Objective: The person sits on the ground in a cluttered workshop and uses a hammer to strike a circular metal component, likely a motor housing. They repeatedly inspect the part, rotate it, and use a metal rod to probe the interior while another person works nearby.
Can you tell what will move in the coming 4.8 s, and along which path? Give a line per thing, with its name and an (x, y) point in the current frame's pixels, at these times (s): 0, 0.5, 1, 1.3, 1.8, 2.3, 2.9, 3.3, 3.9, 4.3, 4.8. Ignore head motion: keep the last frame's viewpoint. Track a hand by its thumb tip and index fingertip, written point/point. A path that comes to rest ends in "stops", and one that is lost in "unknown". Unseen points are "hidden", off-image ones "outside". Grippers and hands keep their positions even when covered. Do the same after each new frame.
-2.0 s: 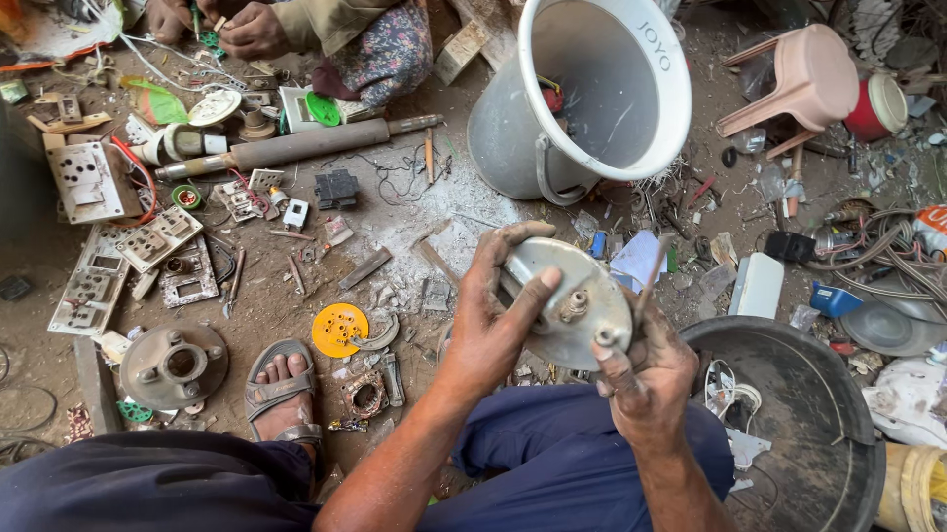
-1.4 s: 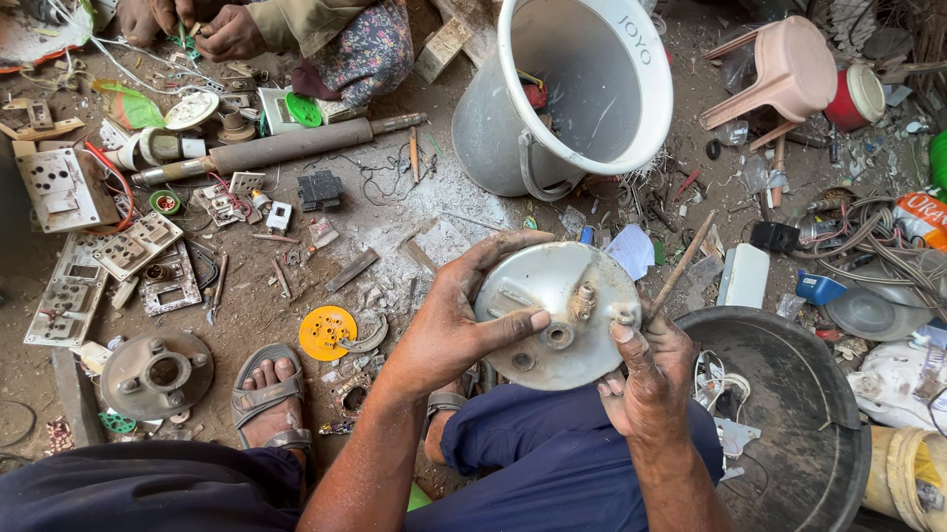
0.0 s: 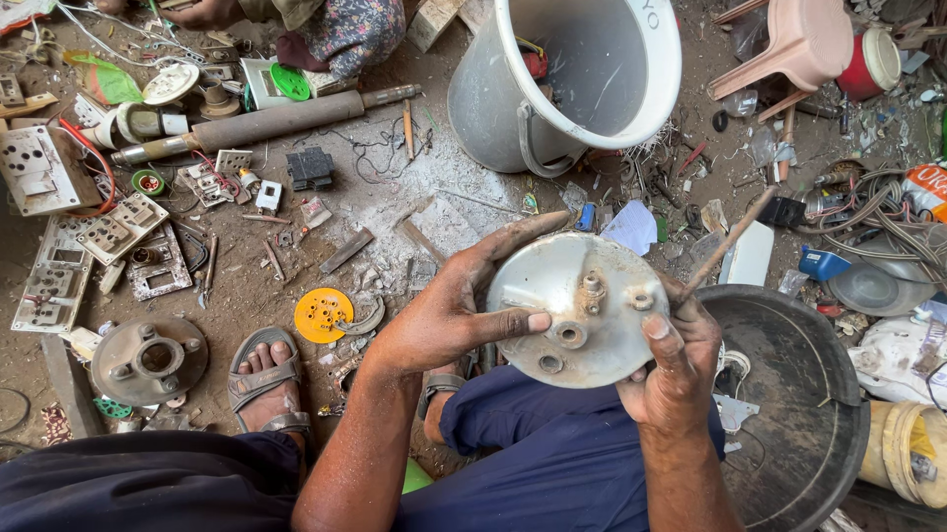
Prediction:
thin rusty metal rod: (716, 257) (733, 272) (727, 268) (715, 254) (699, 254) (704, 273) (686, 285) (676, 291) (652, 321) (640, 321) (646, 337)
left hand: (551, 328)/(556, 217) (543, 334)/(562, 231) (544, 332)/(563, 236) (548, 330)/(562, 239) (562, 351)/(564, 249) (566, 350)/(547, 242) (572, 365)/(574, 269) (573, 360)/(573, 267) (571, 354)/(572, 253) (568, 357)/(570, 252) (552, 349)/(569, 261)
right hand: (651, 323)/(639, 279) (660, 350)/(647, 287) (662, 346)/(642, 288) (656, 326)/(641, 289) (651, 319)/(635, 286) (642, 316)/(638, 286) (627, 327)/(638, 292) (623, 326)/(635, 292) (607, 333)/(628, 298) (599, 338)/(629, 294) (589, 345)/(621, 297)

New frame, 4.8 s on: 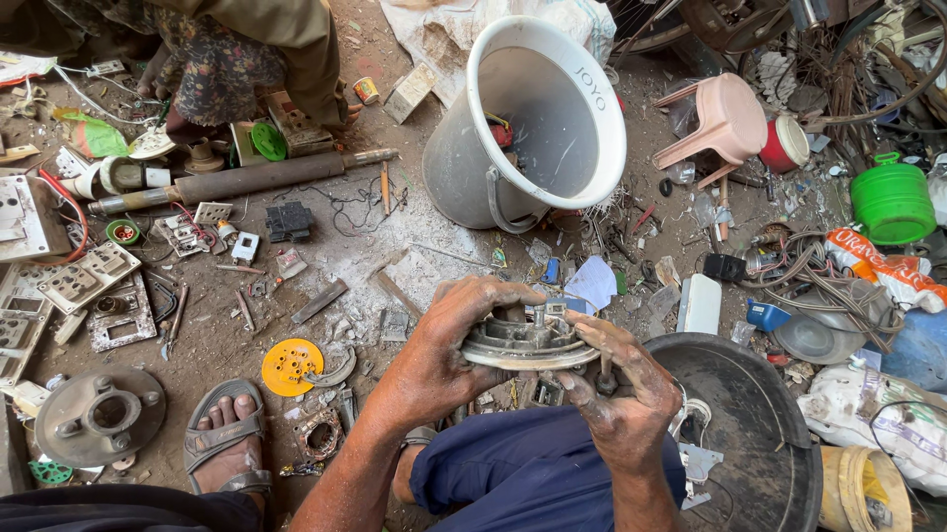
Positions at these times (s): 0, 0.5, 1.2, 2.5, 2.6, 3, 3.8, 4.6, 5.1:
round silver metal housing plate: (528, 343) (531, 344) (530, 340) (530, 337) (529, 332) (528, 341) (536, 339) (553, 325) (560, 323)
thin rusty metal rod: (607, 365) (608, 359) (614, 360) (612, 337) (610, 330) (621, 325) (635, 342) (659, 310) (680, 313)
left hand: (524, 379)/(536, 297) (525, 375)/(537, 304) (533, 356)/(535, 288) (530, 348)/(532, 288) (530, 362)/(535, 286) (515, 379)/(539, 307) (517, 388)/(542, 298) (517, 366)/(524, 320) (533, 360)/(544, 347)
right hand: (557, 375)/(583, 330) (561, 371)/(582, 332) (565, 360)/(582, 328) (564, 357)/(585, 324) (565, 362)/(581, 327) (574, 365)/(585, 330) (583, 361)/(590, 340) (616, 341)/(629, 305) (625, 338)/(644, 297)

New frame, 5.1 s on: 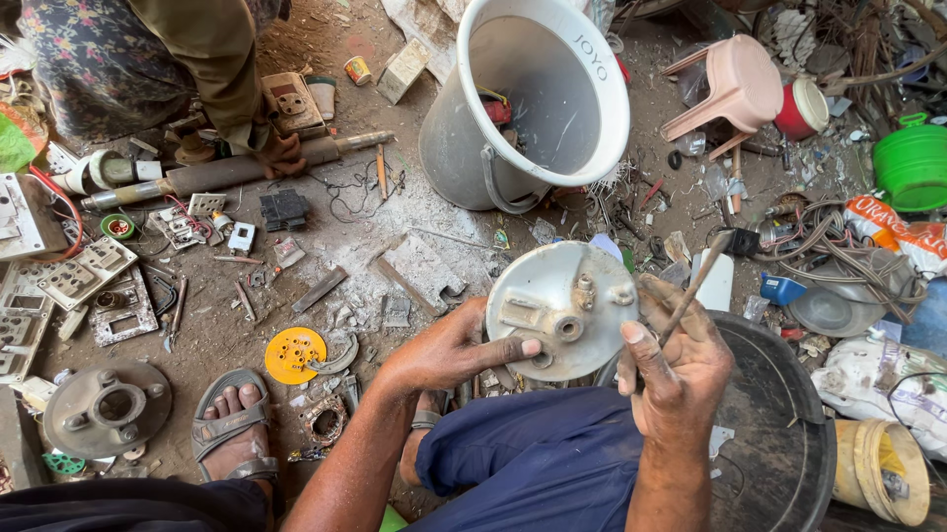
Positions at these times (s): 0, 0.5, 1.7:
round silver metal housing plate: (562, 310) (566, 298) (435, 253)
thin rusty metal rod: (687, 299) (679, 281) (665, 272)
left hand: (534, 349)/(546, 335) (533, 332)/(553, 307) (423, 273)/(419, 254)

